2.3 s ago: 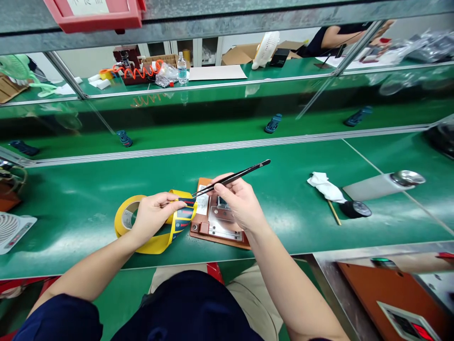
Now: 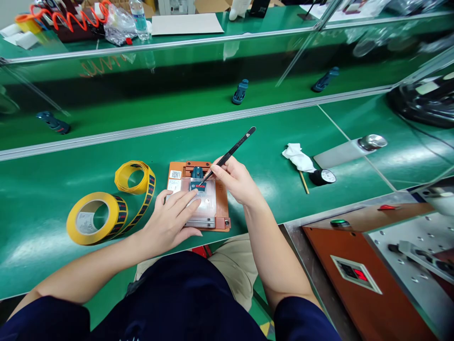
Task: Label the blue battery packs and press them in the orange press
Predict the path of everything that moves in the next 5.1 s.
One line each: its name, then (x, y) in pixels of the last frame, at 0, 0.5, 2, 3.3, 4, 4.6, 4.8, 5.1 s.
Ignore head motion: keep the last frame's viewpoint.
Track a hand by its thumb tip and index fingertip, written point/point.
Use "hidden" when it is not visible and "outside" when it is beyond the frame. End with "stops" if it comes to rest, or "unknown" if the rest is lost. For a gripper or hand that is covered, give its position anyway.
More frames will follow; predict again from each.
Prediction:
black tweezers: (228, 154) (229, 151) (258, 182) stops
blue battery pack: (198, 181) (198, 181) (198, 182) (202, 188) (201, 195) (195, 190) (198, 189) (206, 185)
clear hinged jig cover: (201, 203) (201, 203) (199, 249) (194, 252) stops
small dark label with red lettering: (198, 187) hidden hidden (202, 201) (203, 213) (206, 205) (206, 202) (208, 198)
left hand: (200, 230)/(203, 202) (206, 230)/(205, 192) (193, 265)/(200, 259) (194, 175)/(198, 160) (198, 175)/(203, 173) (197, 174)/(195, 184) (197, 168)/(199, 175) (200, 169)/(206, 161)
right hand: (211, 166)/(212, 167) (219, 158)/(218, 159) (205, 190)/(194, 188) (199, 213)/(208, 187) (210, 192)/(191, 202) (193, 201)/(190, 188) (189, 213)/(192, 191) (194, 210)/(209, 182)

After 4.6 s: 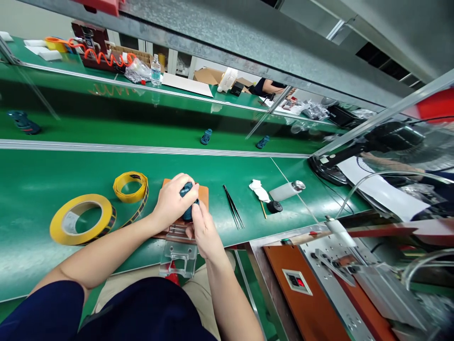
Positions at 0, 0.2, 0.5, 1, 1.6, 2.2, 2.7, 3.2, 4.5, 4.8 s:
blue battery pack: (189, 200) (191, 199) (198, 197) (210, 197) (212, 198) (204, 196) (209, 202) (208, 203) (250, 231) (272, 251)
left hand: (197, 184)/(193, 192) (199, 179)/(197, 186) (202, 180)/(203, 177) (213, 199)/(209, 178) (216, 203)/(213, 183) (209, 197)/(209, 187) (215, 204)/(213, 192) (214, 204)/(213, 193) (261, 234)/(252, 222) (287, 275)/(276, 235)
right hand: (191, 204)/(185, 198) (187, 212)/(189, 199) (191, 211)/(202, 194) (202, 212)/(217, 194) (206, 214)/(219, 196) (254, 228)/(261, 213) (257, 236)/(263, 224) (261, 240)/(260, 237) (213, 289)/(217, 276) (231, 300)/(228, 291)

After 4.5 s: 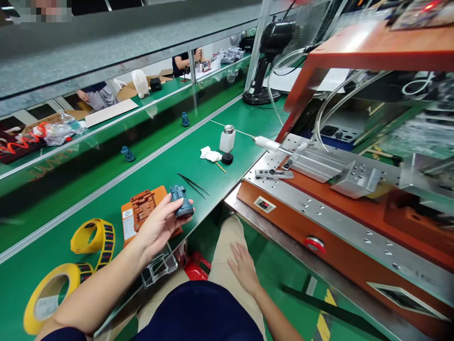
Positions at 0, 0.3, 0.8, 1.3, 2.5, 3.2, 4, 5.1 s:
blue battery pack: (182, 203) (205, 204) (266, 215) (345, 231) (356, 225) (356, 224) (426, 271) outside
small dark label with red lettering: hidden hidden (254, 219) (329, 230) hidden hidden hidden hidden
left hand: (185, 200)/(185, 193) (219, 215)/(210, 189) (285, 241)/(272, 207) (382, 263)/(370, 227) (373, 241)/(373, 217) (379, 243)/(370, 216) outside/(412, 218) outside
right hand: (230, 260)/(230, 247) (248, 257)/(246, 251) unknown

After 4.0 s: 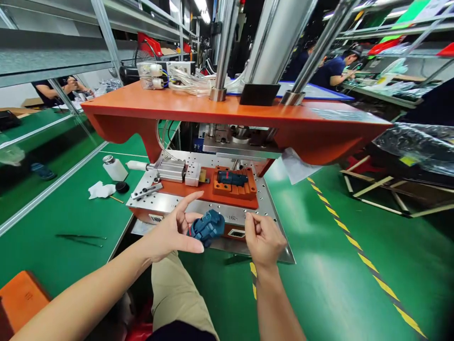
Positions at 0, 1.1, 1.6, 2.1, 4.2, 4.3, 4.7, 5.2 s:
blue battery pack: (207, 227) (233, 179) (229, 178) (229, 178) hidden hidden hidden hidden
blue battery pack: (232, 178) (304, 220) (251, 229) (181, 242) hidden outside outside outside
left hand: (204, 248)/(202, 196) (238, 183)/(237, 170) unknown
right hand: (250, 214)/(247, 217) (297, 227)/(305, 218) unknown

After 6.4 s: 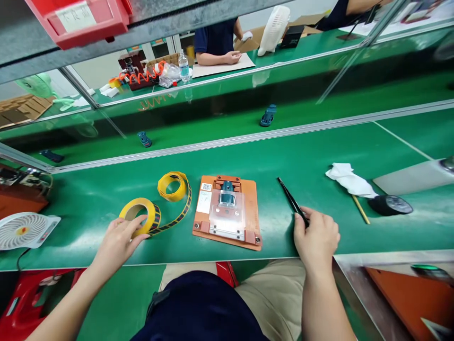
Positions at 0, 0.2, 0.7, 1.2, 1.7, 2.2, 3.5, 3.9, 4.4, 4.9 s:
black tweezers: (293, 202) (293, 202) (295, 200) (299, 175) (218, 165) (249, 167) (262, 174) (261, 175) (287, 175) (286, 198)
yellow label roll with loose strip: (140, 218) (139, 215) (146, 215) (134, 219) (126, 221) (141, 218) stops
clear hinged jig cover: (228, 214) (228, 214) (228, 214) (228, 214) (228, 214) (228, 214) (228, 214) (228, 214) (230, 214) (227, 267)
small dark label with red lettering: hidden hidden hidden (179, 174) (186, 185) (213, 186) (228, 199) stops
left hand: (147, 236)/(147, 219) (168, 203)/(168, 193) (192, 164)/(186, 169) (180, 173)/(177, 172) (183, 188)/(180, 189) (186, 172)/(178, 173) (220, 240)/(229, 225) (225, 241)/(230, 218) (233, 238)/(233, 200) (219, 280)/(226, 291)
right hand: (298, 214)/(300, 210) (300, 216)/(299, 211) (302, 215)/(301, 212) (288, 192)/(283, 186) (204, 171)/(210, 168) (229, 175)/(235, 173) (243, 185)/(246, 185) (243, 185)/(246, 184) (265, 175)/(269, 176) (286, 206)/(290, 197)

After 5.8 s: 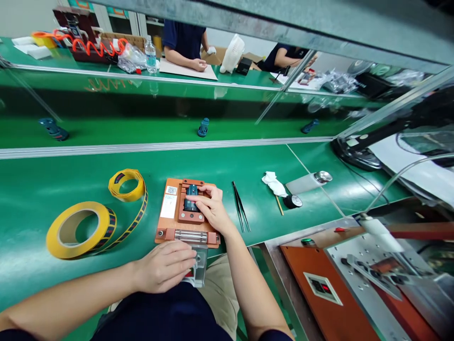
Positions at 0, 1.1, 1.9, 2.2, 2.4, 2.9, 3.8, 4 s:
blue battery pack: (191, 198) (211, 213) (200, 213) (209, 213) (207, 218) (201, 220) (222, 217) (243, 218)
small dark label with red lettering: hidden (211, 219) (210, 221) (210, 221) (207, 225) (201, 225) (220, 224) (241, 225)
left hand: (183, 268)/(197, 262) (215, 202)/(215, 189) (210, 197)/(204, 205) (215, 197)/(218, 192) (215, 196)/(220, 193) (194, 177)/(219, 179) (202, 186)/(223, 185) (176, 167)/(221, 169)
right hand: (200, 202)/(190, 198) (224, 211)/(216, 219) (195, 226)/(194, 216) (200, 232)/(213, 207) (196, 235)/(212, 210) (190, 236)/(206, 214) (215, 231)/(237, 215) (224, 232)/(252, 217)

